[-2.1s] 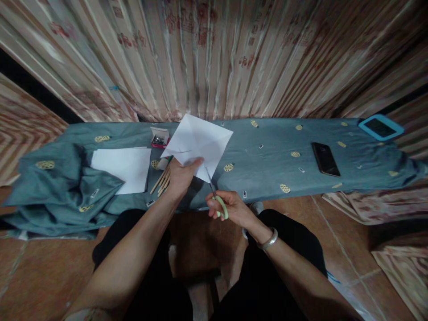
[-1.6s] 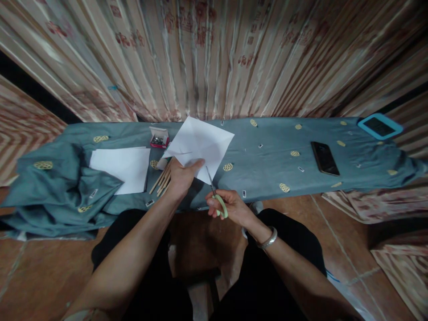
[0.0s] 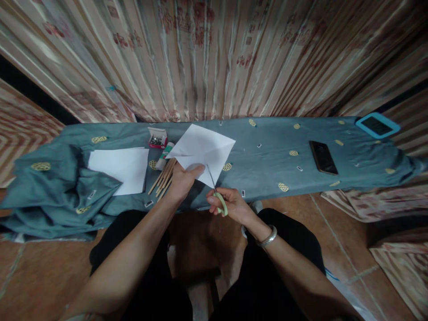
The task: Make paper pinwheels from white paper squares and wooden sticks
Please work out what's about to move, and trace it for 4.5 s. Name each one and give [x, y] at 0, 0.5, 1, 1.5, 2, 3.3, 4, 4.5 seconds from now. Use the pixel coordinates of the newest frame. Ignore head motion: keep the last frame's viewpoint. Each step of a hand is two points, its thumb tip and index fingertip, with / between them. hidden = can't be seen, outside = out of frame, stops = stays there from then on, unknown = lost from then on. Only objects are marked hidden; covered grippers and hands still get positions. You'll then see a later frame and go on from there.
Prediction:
white paper square with diagonal slits: [202, 154] [202, 153] [204, 156] [205, 155] [205, 157] [191, 151] [223, 187] [219, 161]
scissors with light green handles: [217, 193] [217, 193] [217, 192] [218, 189] [218, 191] [228, 199] [252, 171] [251, 166]
left hand: [206, 166]/[200, 159] [207, 166]/[200, 159] [207, 168]/[202, 162] [207, 169]/[202, 162] [209, 171]/[203, 163] [195, 164]/[188, 155] [219, 199]/[214, 185] [219, 180]/[214, 179]
right hand: [206, 198]/[207, 201] [205, 199]/[207, 201] [205, 199]/[208, 200] [206, 197]/[207, 198] [206, 197]/[209, 199] [224, 209]/[223, 210] [242, 181]/[243, 175] [236, 168]/[240, 167]

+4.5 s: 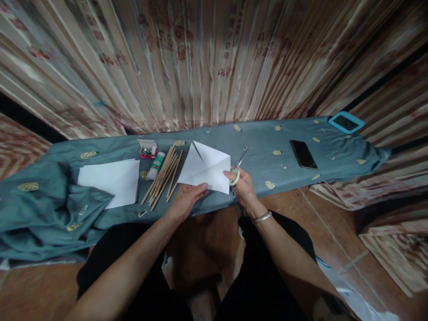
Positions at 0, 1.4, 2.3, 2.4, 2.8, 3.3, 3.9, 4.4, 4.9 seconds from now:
white paper square with diagonal slits: [207, 167] [191, 160] [190, 159] [190, 159] [192, 161] [194, 162] [194, 163] [196, 166] [198, 168]
scissors with light green handles: [237, 169] [218, 200] stops
left hand: [207, 184]/[203, 183] [197, 175]/[190, 163] [196, 174]/[189, 162] [195, 174]/[189, 162] [198, 176]/[192, 165] [199, 177]/[192, 166] [199, 178]/[192, 167] [201, 180]/[194, 169] [202, 181]/[196, 171]
right hand: [224, 172]/[228, 170] [210, 207]/[209, 210] [210, 211]/[208, 210] [210, 211]/[209, 210] [210, 210]/[208, 209] [209, 209]/[208, 208] stops

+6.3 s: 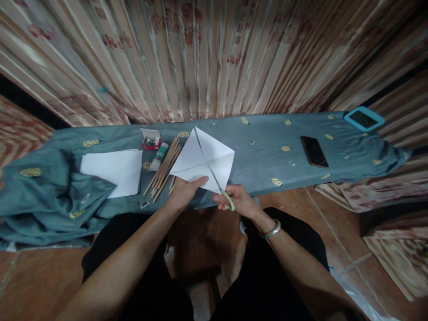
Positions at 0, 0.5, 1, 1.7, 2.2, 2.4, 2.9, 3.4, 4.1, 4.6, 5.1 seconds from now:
white paper square with diagonal slits: [204, 161] [204, 162] [189, 153] [213, 178] [214, 164] [206, 166] [185, 150] [190, 152] [191, 153] stops
scissors with light green handles: [223, 192] [222, 192] [227, 197] [247, 166] [244, 165] [236, 166] [221, 191] [219, 194] stops
left hand: [208, 177]/[201, 164] [207, 176]/[199, 162] [195, 167]/[190, 156] [206, 189]/[205, 181] [197, 167]/[207, 168] [213, 177]/[208, 167] [194, 163]/[181, 150] [199, 167]/[186, 150] [198, 167]/[188, 154] [199, 168]/[189, 155] [200, 169]/[192, 157]
right hand: [211, 202]/[216, 202] [211, 201]/[215, 201] [222, 210]/[222, 209] [235, 174]/[239, 166] [230, 168]/[234, 166] [221, 170]/[226, 168] [215, 195]/[212, 201] [211, 198]/[210, 207] [208, 204]/[210, 206] stops

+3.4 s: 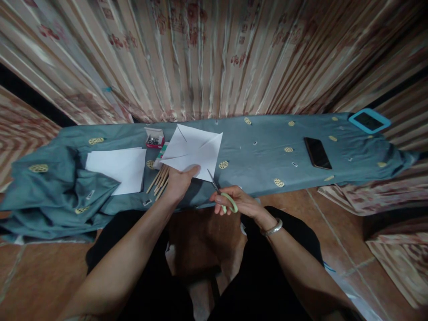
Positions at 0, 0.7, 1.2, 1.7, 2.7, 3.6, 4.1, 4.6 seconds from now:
white paper square with diagonal slits: [193, 152] [194, 152] [195, 153] [196, 154] [201, 158] [203, 161] stops
left hand: [201, 166]/[189, 149] [201, 166]/[191, 153] [201, 167]/[192, 154] [202, 168]/[195, 156] [206, 172]/[199, 160] [208, 175]/[202, 164] stops

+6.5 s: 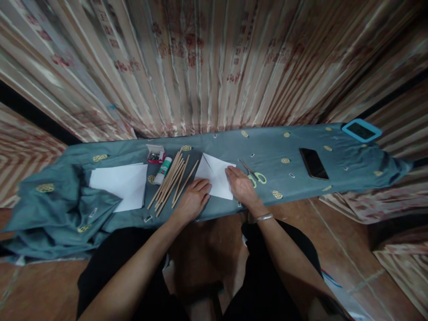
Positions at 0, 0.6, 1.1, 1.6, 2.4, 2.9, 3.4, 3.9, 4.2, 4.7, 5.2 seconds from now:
green and white glue stick: [165, 167] [164, 168] [217, 186] [234, 174] [237, 166] [230, 168] [226, 167] [224, 168] [224, 170] [226, 171] [228, 170]
white glue stick cap: [159, 178] [158, 178] [203, 194] [158, 175] [156, 179] stops
left hand: [209, 195]/[214, 188] [164, 176]/[161, 173] [213, 199]/[212, 189] [165, 174]/[165, 169] [217, 192]/[220, 178] [223, 197]/[224, 182] stops
right hand: [230, 178]/[224, 170] [224, 176]/[222, 167] [216, 186]/[212, 184] [239, 162]/[236, 167] [237, 161]/[239, 164] [225, 168]/[228, 166] [221, 169]/[223, 167] [218, 170]/[219, 169] [217, 172]/[219, 171] [221, 173]/[222, 171] [223, 171]/[224, 170]

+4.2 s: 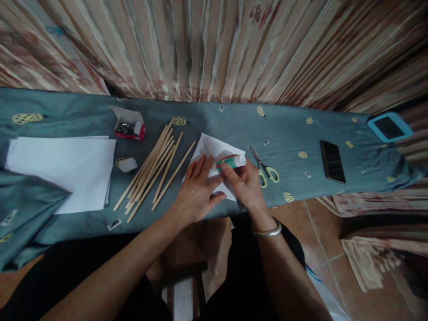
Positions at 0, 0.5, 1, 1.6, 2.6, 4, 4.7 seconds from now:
green and white glue stick: [231, 162] [234, 164] [237, 162] [234, 160] [254, 160] [208, 180] [194, 188]
white glue stick cap: [128, 165] [128, 165] [128, 165] [128, 165] [128, 165] [175, 183] [170, 194]
left hand: [222, 194]/[225, 178] [222, 195]/[225, 177] [223, 195]/[226, 176] [222, 196]/[224, 178] [221, 196]/[226, 171] [181, 191]/[180, 175] [180, 199]/[183, 185]
right hand: [221, 164]/[223, 162] [226, 166]/[227, 163] [229, 164]/[230, 161] [226, 161]/[227, 159] [259, 156]/[256, 158] [216, 178]/[211, 174] [199, 189]/[195, 182]

